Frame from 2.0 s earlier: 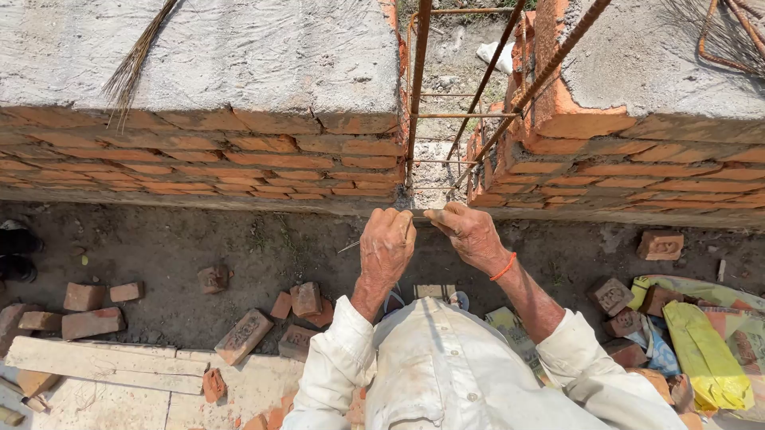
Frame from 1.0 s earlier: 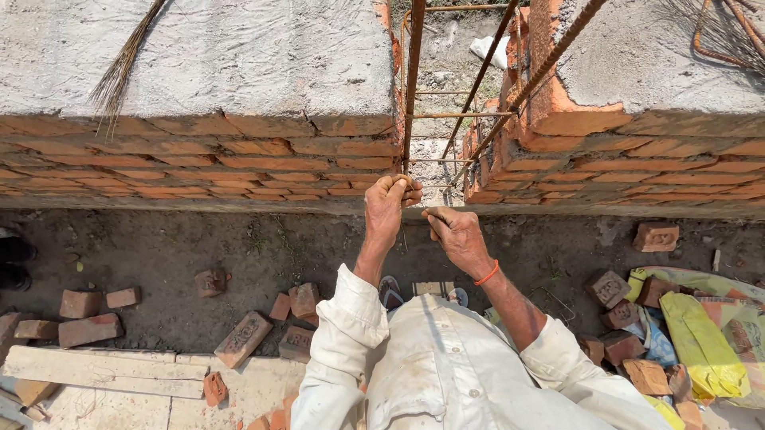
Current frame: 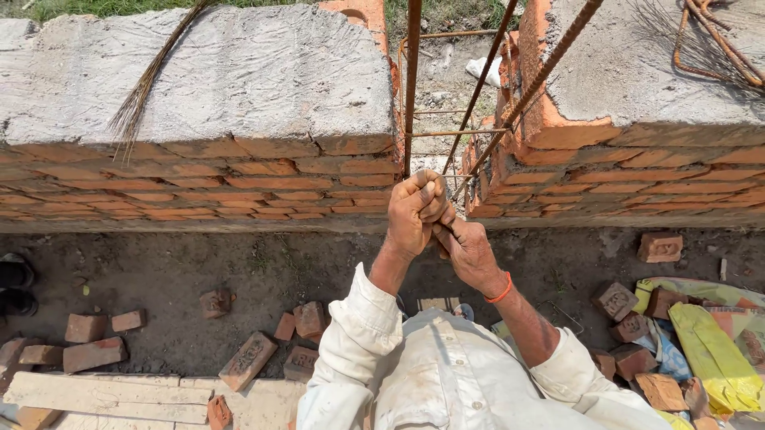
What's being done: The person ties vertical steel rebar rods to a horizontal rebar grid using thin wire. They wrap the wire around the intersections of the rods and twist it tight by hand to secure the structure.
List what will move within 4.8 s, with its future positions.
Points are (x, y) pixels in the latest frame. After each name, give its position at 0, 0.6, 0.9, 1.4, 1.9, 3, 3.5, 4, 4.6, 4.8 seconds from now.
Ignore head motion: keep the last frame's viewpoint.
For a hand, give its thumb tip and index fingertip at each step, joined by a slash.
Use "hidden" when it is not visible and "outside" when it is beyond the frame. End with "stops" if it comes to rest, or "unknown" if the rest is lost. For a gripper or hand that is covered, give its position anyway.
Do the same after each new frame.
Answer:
thin binding wire piece: (449, 205) (481, 148) (481, 148) (591, 83) hidden (518, 10) (517, 17) (517, 19) (569, 73) (590, 94)
left hand: (428, 177)/(437, 192) (480, 103)/(499, 111) (479, 115)/(492, 120) (477, 96)/(489, 95) (482, 52)/(483, 34) (488, 37)/(486, 37) (494, 24)/(493, 30) (491, 31)/(493, 28) (491, 37)/(490, 55) (489, 48)/(495, 50)
right hand: (438, 228)/(435, 233) (475, 165)/(466, 179) (476, 167)/(466, 171) (617, 122)/(610, 106) outside outside/(549, 0) (524, 14)/(535, 20) outside/(542, 7) outside outside

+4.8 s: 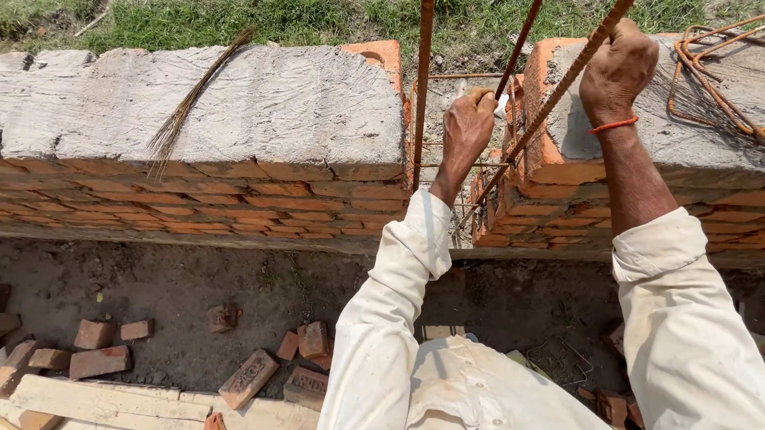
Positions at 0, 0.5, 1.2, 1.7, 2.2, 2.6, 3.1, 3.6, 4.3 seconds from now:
thin binding wire piece: (578, 134) (633, 186) (499, 260) (504, 253) (467, 168) (467, 112) (479, 92) (483, 80) (497, 64)
left hand: (487, 95)/(493, 96) (394, 174)/(408, 158) (382, 175)/(386, 166) (368, 137)/(373, 129) outside outside/(433, 5) (471, 51)/(485, 47) (489, 54)/(495, 64) (495, 55)/(503, 60)
right hand: (606, 36)/(599, 51) (657, 187)/(645, 189) (515, 273)/(506, 276) (524, 264)/(513, 267) (482, 179)/(472, 179) (478, 124)/(468, 120) (484, 101)/(478, 99) (478, 95)/(489, 97) (496, 76)/(493, 75)

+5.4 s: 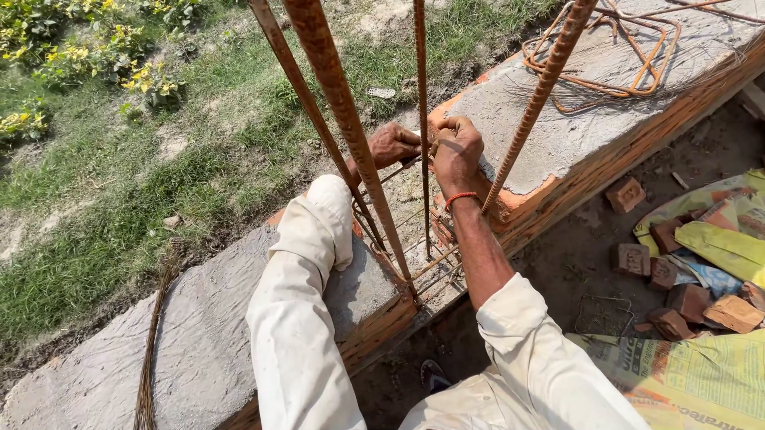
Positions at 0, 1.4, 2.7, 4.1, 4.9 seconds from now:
right hand: (445, 131)/(438, 127) (435, 94)/(430, 124) (427, 119)/(426, 112) (464, 122)/(458, 121) (438, 130)/(422, 133)

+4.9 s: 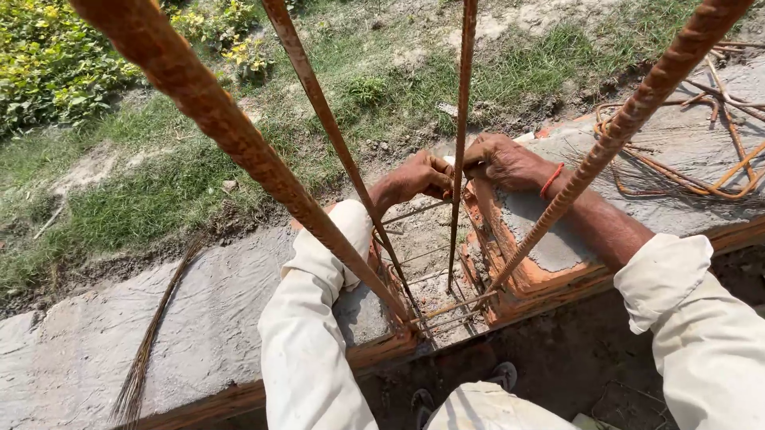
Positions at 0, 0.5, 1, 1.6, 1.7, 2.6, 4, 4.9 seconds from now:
right hand: (473, 171)/(454, 170) (484, 177)/(447, 171) (484, 172)/(448, 161) (470, 178)/(448, 165) (466, 180)/(448, 168) (470, 188)/(448, 180) (462, 185)/(442, 170) (459, 184)/(448, 178)

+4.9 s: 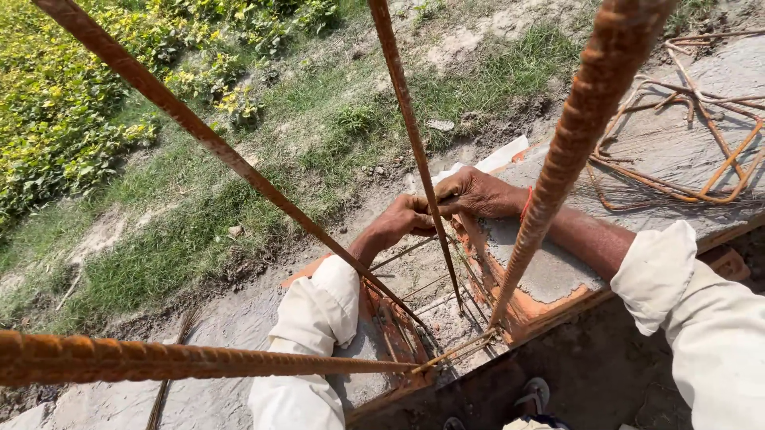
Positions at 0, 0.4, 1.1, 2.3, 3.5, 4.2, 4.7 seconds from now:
left hand: (440, 218)/(446, 215) (436, 226)/(436, 222) (422, 215)/(432, 207) (427, 232)/(414, 235) (433, 221)/(441, 218) (418, 229)/(414, 236) (371, 206)/(373, 210)
right hand: (437, 212)/(426, 208) (422, 237)/(418, 224) (420, 231)/(431, 210) (415, 218)/(421, 221) (415, 226)/(412, 220) (412, 225)/(420, 213) (413, 203)/(410, 193)

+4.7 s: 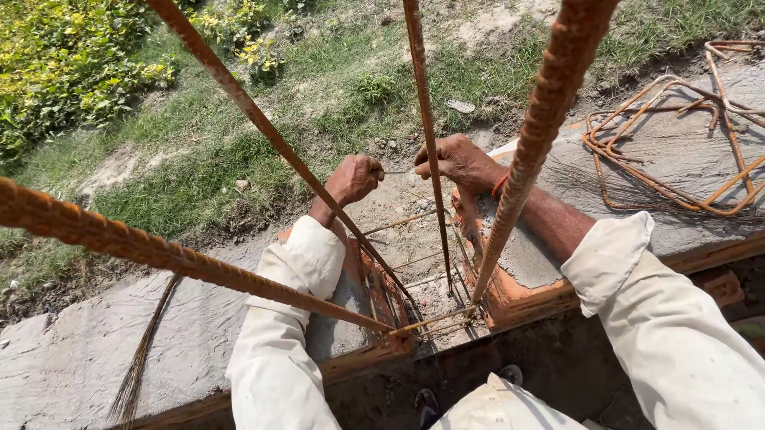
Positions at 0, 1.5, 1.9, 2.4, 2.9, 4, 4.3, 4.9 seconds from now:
small metal wire-twisting tool: (392, 172) hidden hidden hidden hidden (432, 367) (419, 368) (367, 384)
thin binding wire piece: hidden hidden hidden hidden (581, 178) (607, 318) (619, 387) (394, 369)
left hand: (378, 177)/(379, 181) (371, 383)/(373, 391) (384, 394)/(390, 401) (424, 390)/(429, 393) (455, 395)/(461, 403) (437, 381)/(451, 371) (425, 380)/(436, 379) (370, 393)/(389, 383)
right hand: (418, 179)/(417, 169) (594, 176)/(607, 171) (573, 163)/(584, 167) (741, 110)/(736, 95) (589, 194)/(604, 181) unknown

